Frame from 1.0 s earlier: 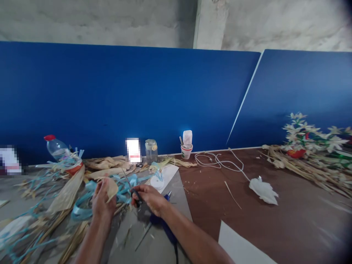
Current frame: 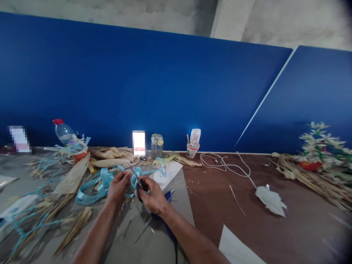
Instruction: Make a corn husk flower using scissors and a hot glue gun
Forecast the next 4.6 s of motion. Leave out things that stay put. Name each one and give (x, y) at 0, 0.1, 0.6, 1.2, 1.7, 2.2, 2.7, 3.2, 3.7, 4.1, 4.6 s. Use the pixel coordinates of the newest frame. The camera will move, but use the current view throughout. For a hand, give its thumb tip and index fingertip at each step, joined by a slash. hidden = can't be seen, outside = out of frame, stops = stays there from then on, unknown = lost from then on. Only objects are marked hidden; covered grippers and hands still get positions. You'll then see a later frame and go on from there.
black-handled scissors: (138, 185) (138, 185) (139, 187) (139, 187) (140, 186) (141, 186) (140, 186) (140, 186) (144, 184) (151, 176) (162, 167)
pale corn husk strip: (128, 181) (128, 182) (129, 182) (128, 183) (130, 179) (131, 178) (130, 178) (130, 177) (132, 180) (145, 182) (146, 179)
left hand: (133, 173)/(130, 178) (133, 173)/(130, 178) (135, 173)/(132, 177) (131, 173)/(131, 177) (134, 173)/(133, 176) (134, 172)/(133, 177) (132, 172)/(131, 178) (132, 172)/(131, 178) (135, 173)/(133, 180) (148, 183)/(145, 188) (145, 182)/(148, 176)
right hand: (136, 192)/(136, 181) (136, 193)/(137, 180) (137, 194)/(139, 180) (137, 195)/(139, 182) (140, 191)/(138, 182) (139, 189)/(137, 181) (140, 190)/(138, 180) (140, 192)/(137, 181) (141, 187)/(138, 181) (146, 181)/(149, 169) (156, 170)/(161, 166)

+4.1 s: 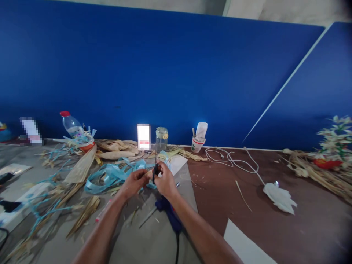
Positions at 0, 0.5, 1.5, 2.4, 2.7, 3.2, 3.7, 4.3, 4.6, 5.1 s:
black-handled scissors: (156, 169) (167, 160) (153, 169) (150, 174) (150, 174) (149, 174) (150, 174) (151, 175) (149, 176) (155, 171)
pale corn husk strip: (150, 175) (151, 172) (148, 170) (141, 173) (141, 171) (139, 172) (141, 173) (140, 173) (139, 175) (146, 171)
left hand: (153, 175)/(150, 180) (150, 174)/(152, 169) (148, 162)/(145, 166) (136, 162)/(136, 165) (135, 161)/(134, 163) (128, 160)/(132, 164) (134, 160)/(133, 164) (131, 160)/(131, 164) (133, 161)/(130, 166) (141, 161)/(143, 162)
right hand: (151, 174)/(154, 162) (161, 163)/(166, 159) (148, 171)/(152, 165) (145, 179)/(149, 171) (145, 180)/(148, 172) (142, 182)/(147, 173) (145, 181)/(148, 173) (146, 182)/(148, 173) (145, 183)/(148, 174) (147, 176)/(152, 169)

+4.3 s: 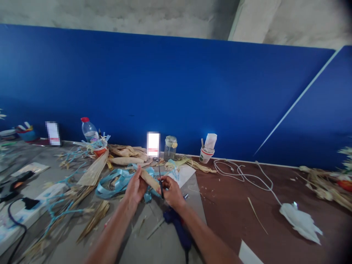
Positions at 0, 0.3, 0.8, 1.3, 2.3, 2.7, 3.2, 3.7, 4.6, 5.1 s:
black-handled scissors: (161, 183) (159, 184) (165, 179) (166, 176) (169, 173) (170, 173) (164, 179) (158, 180) stops
pale corn husk strip: (151, 180) (150, 182) (156, 178) (154, 169) (154, 171) (154, 171) (144, 166) (144, 168) (148, 168) (148, 168)
left hand: (142, 166)/(142, 170) (144, 167)/(141, 172) (152, 168)/(154, 169) (161, 175)/(159, 176) (158, 172)/(157, 173) (155, 171)/(155, 173) (148, 167)/(148, 169) (149, 167)/(152, 173) (153, 169)/(156, 176) (152, 169)/(154, 176)
right hand: (156, 189)/(158, 180) (155, 191)/(158, 181) (158, 184)/(162, 177) (159, 182)/(163, 175) (162, 178)/(166, 171) (163, 177)/(170, 170) (159, 180)/(160, 175) (154, 187)/(154, 180) stops

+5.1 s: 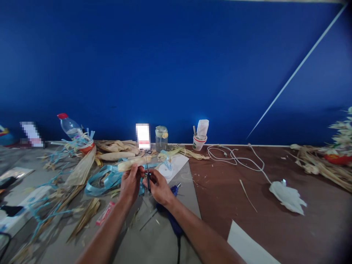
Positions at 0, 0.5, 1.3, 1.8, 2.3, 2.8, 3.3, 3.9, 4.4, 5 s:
black-handled scissors: (148, 175) (147, 174) (146, 175) (146, 175) (156, 169) (147, 177) stops
right hand: (143, 180)/(143, 172) (143, 180)/(143, 173) (142, 182)/(142, 175) (142, 183)/(141, 175) (149, 171)/(152, 167) (140, 182)/(142, 175) (140, 182)/(142, 176) (140, 182)/(141, 175) (142, 182)/(140, 174) (143, 182)/(139, 177)

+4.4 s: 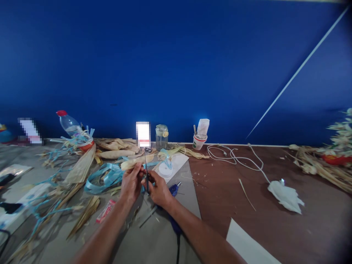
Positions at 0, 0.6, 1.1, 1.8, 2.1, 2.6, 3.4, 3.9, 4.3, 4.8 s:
black-handled scissors: (147, 175) (147, 175) (148, 175) (159, 167) (165, 166) (165, 165) (163, 163) (160, 166) stops
pale corn husk strip: (136, 162) (136, 162) (134, 161) (128, 161) (134, 160) (135, 162) stops
left hand: (143, 163)/(141, 167) (142, 162)/(141, 168) (140, 162)/(139, 168) (137, 160)/(137, 162) (145, 163)/(145, 164) (153, 164)/(154, 161) (148, 161)/(151, 160) (149, 176)/(154, 174) (146, 170)/(146, 167) (147, 168)/(148, 170)
right hand: (143, 180)/(140, 172) (144, 180)/(140, 175) (145, 181)/(141, 178) (154, 168)/(155, 165) (160, 165)/(159, 163) (160, 165)/(158, 162) (157, 165)/(160, 160) (152, 170)/(156, 163) stops

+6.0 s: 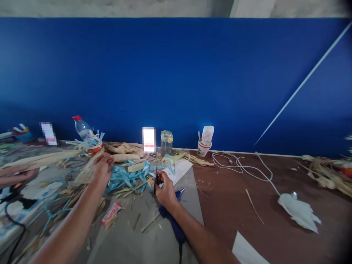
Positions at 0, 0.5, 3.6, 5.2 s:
left hand: (111, 156)/(107, 155) (103, 149)/(100, 150) (95, 146)/(91, 148) (94, 149)/(89, 142)

